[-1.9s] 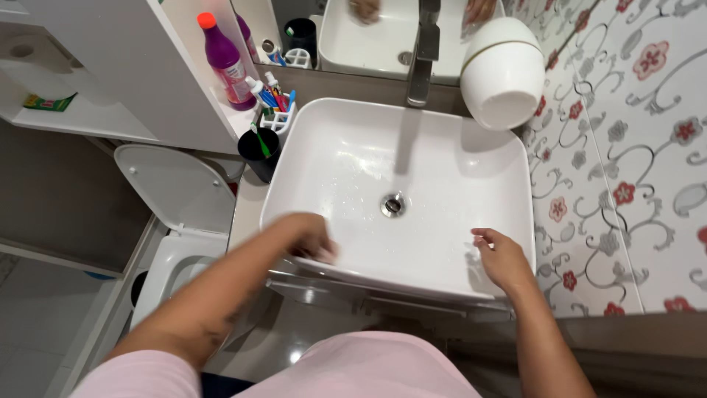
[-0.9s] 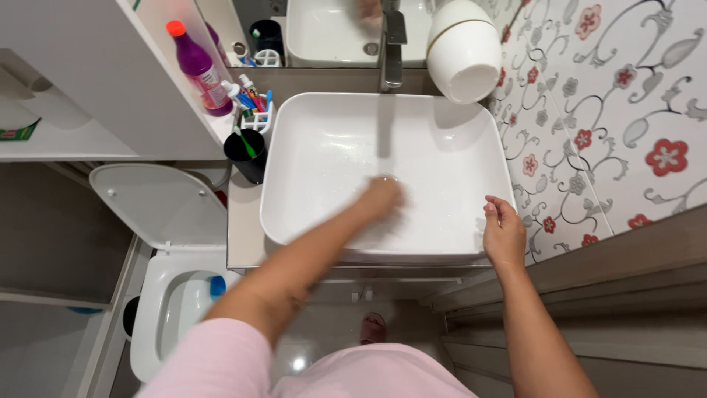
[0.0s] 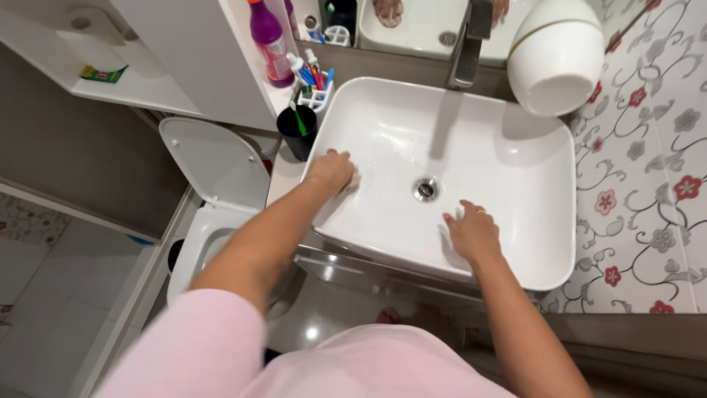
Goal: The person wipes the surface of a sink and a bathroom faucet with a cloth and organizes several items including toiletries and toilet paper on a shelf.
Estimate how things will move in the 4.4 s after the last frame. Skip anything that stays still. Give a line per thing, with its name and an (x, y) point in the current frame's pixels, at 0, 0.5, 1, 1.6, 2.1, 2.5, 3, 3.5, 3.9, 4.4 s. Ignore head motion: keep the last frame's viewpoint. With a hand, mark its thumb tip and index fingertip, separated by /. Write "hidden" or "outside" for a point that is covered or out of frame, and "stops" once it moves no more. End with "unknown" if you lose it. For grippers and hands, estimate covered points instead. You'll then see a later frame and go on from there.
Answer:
pinkish-beige cloth: (351, 179) (467, 267) (417, 247) (358, 224) (364, 220) (360, 191) (394, 239) (352, 236) (308, 232) (312, 240)
left hand: (339, 184)/(341, 175) (469, 273)/(473, 268) (356, 235)/(349, 233) (375, 230)/(351, 231) (366, 221)/(351, 216) (352, 195)/(353, 198) (383, 236)/(377, 227) (520, 305)/(522, 296) (309, 237)/(304, 233) (300, 233)/(308, 222)
right hand: (446, 215)/(464, 201) (472, 199)/(473, 197) (453, 198)/(456, 196) (461, 199)/(467, 197) (460, 199)/(467, 196) (459, 202)/(467, 198) (463, 201)/(467, 197) (538, 214)/(519, 211) (443, 241)/(446, 243) (434, 291)/(443, 275)

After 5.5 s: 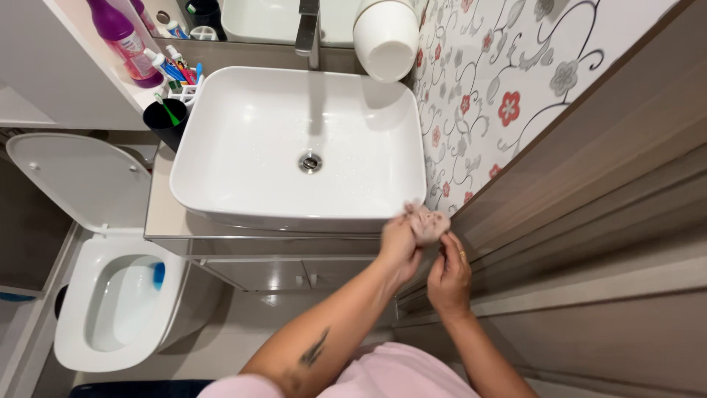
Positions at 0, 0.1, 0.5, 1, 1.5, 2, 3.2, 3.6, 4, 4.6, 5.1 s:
pinkish-beige cloth: (428, 224) (418, 208) (419, 191) (351, 86) (379, 143) (375, 88) (327, 74) (218, 47) (243, 54) (237, 57) (285, 69)
left hand: (412, 219)/(414, 208) (404, 210)/(407, 196) (415, 202)/(423, 192) (343, 94)/(347, 78) (378, 138)/(386, 143) (383, 95)/(390, 94) (330, 71)/(334, 72) (217, 64)/(209, 38) (249, 69)/(234, 47) (247, 61)/(245, 51) (276, 81)/(283, 54)
right hand: (442, 251)/(444, 230) (437, 248)/(434, 227) (413, 216)/(413, 201) (394, 176)/(405, 151) (388, 165)/(409, 137) (390, 163)/(411, 132) (390, 160)/(405, 135) (353, 131)/(360, 107) (334, 132)/(338, 112) (324, 138)/(328, 117) (331, 134)/(332, 112)

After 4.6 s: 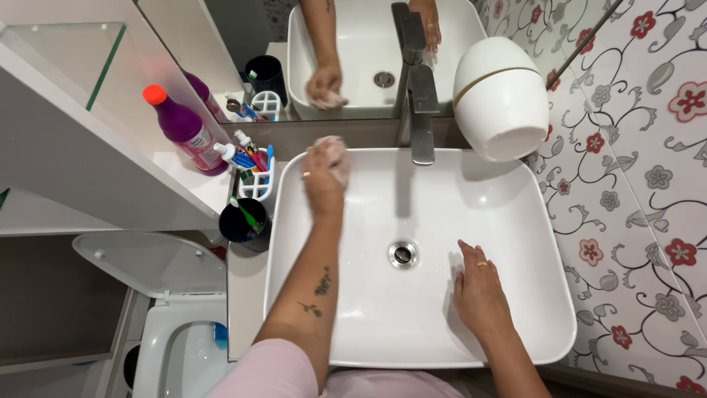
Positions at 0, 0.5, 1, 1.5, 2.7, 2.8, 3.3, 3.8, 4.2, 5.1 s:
pinkish-beige cloth: (334, 157) (394, 171) (439, 181) (477, 255) (391, 254) (395, 255) (395, 270) (404, 282) (424, 277) (409, 264)
left hand: (345, 162)/(342, 149) (381, 185)/(391, 154) (430, 179)/(432, 173) (476, 269)/(481, 252) (394, 262)/(391, 253) (387, 268)/(391, 253) (391, 283)/(389, 272) (405, 285)/(401, 279) (413, 287)/(423, 274) (397, 277)/(411, 261)
right hand: (462, 274)/(463, 244) (471, 269)/(468, 237) (483, 267)/(480, 235) (495, 274)/(494, 242) (486, 311)/(478, 284) (484, 310)/(482, 282) (479, 307)/(483, 272) (479, 306)/(481, 270) (471, 306)/(469, 271) (476, 305)/(475, 272)

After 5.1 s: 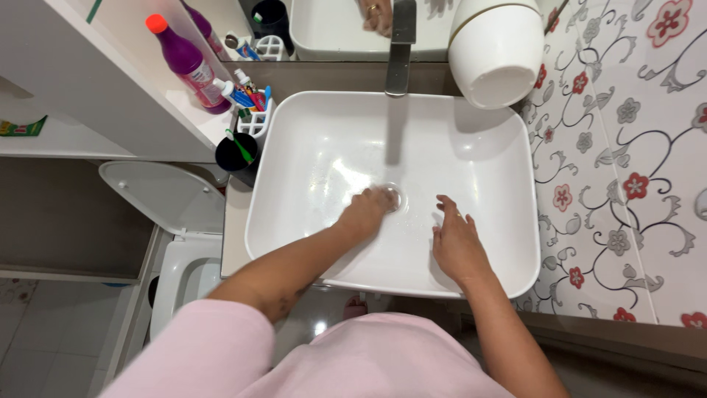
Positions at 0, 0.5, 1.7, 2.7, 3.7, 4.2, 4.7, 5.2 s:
pinkish-beige cloth: (388, 198) (386, 190) (383, 215) (396, 203) (427, 233) (410, 225) (479, 238) (314, 258)
left hand: (375, 209)/(390, 195) (375, 209)/(391, 204) (378, 220)/(387, 214) (390, 213)/(398, 207) (435, 255)/(440, 253) (418, 237)/(425, 233) (482, 260)/(495, 224) (335, 254)/(328, 259)
right hand: (438, 229)/(442, 199) (437, 233)/(439, 202) (433, 236)/(433, 205) (434, 234)/(433, 204) (488, 228)/(501, 195) (502, 243)/(517, 208) (517, 259)/(518, 227) (452, 247)/(447, 217)

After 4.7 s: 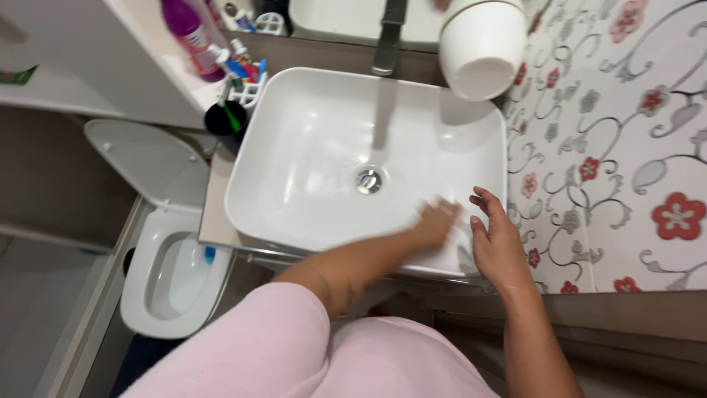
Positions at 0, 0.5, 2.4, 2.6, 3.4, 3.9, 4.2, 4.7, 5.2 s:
pinkish-beige cloth: (447, 212) (289, 220) (333, 138) (396, 197) (264, 177) (337, 121) (354, 92) (374, 104) (377, 125)
metal faucet lever: (394, 10) (394, 10) (394, 10) (394, 10) (394, 10) (394, 10) outside stops
left hand: (449, 233)/(463, 200) (310, 217)/(303, 223) (332, 157)/(332, 144) (391, 200)/(392, 191) (287, 193)/(288, 189) (364, 113)/(359, 102) (369, 87)/(380, 75) (392, 75)/(391, 89) (392, 84)/(391, 91)
right hand: (473, 217)/(477, 189) (416, 204)/(414, 177) (393, 158)/(394, 139) (381, 155)/(381, 136) (370, 138)/(370, 118) (398, 49)/(400, 31) (393, 8)/outside outside outside

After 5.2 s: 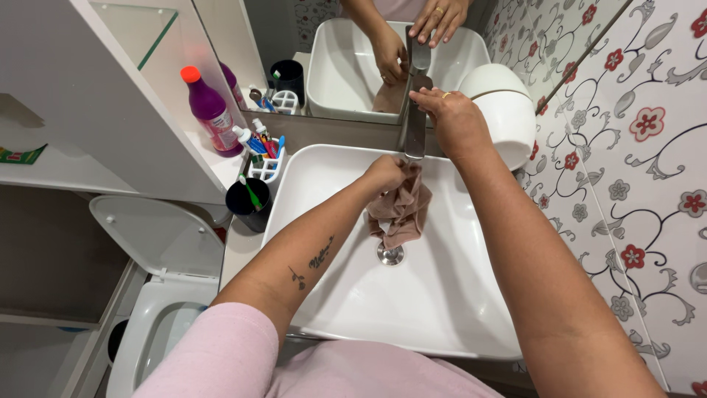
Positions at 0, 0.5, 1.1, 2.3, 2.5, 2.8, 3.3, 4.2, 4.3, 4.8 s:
pinkish-beige cloth: (402, 209) (376, 190) (340, 227) (384, 233) (369, 239) (373, 262) (388, 251) (333, 251) (332, 251) (363, 237)
left hand: (417, 172)/(414, 177) (381, 154)/(364, 144) (350, 235)/(340, 212) (381, 255)/(399, 241) (372, 259)/(385, 246) (374, 285)/(380, 272) (397, 274)/(398, 257) (341, 266)/(344, 249) (336, 270)/(340, 252) (371, 256)/(373, 241)
right hand: (426, 108)/(414, 95) (439, 175)/(440, 165) (388, 256)/(395, 250) (428, 261)/(437, 247) (433, 262)/(439, 246) (431, 269)/(435, 252) (451, 281)/(453, 263) (412, 270)/(397, 251) (410, 267)/(393, 253) (427, 282)/(397, 269)

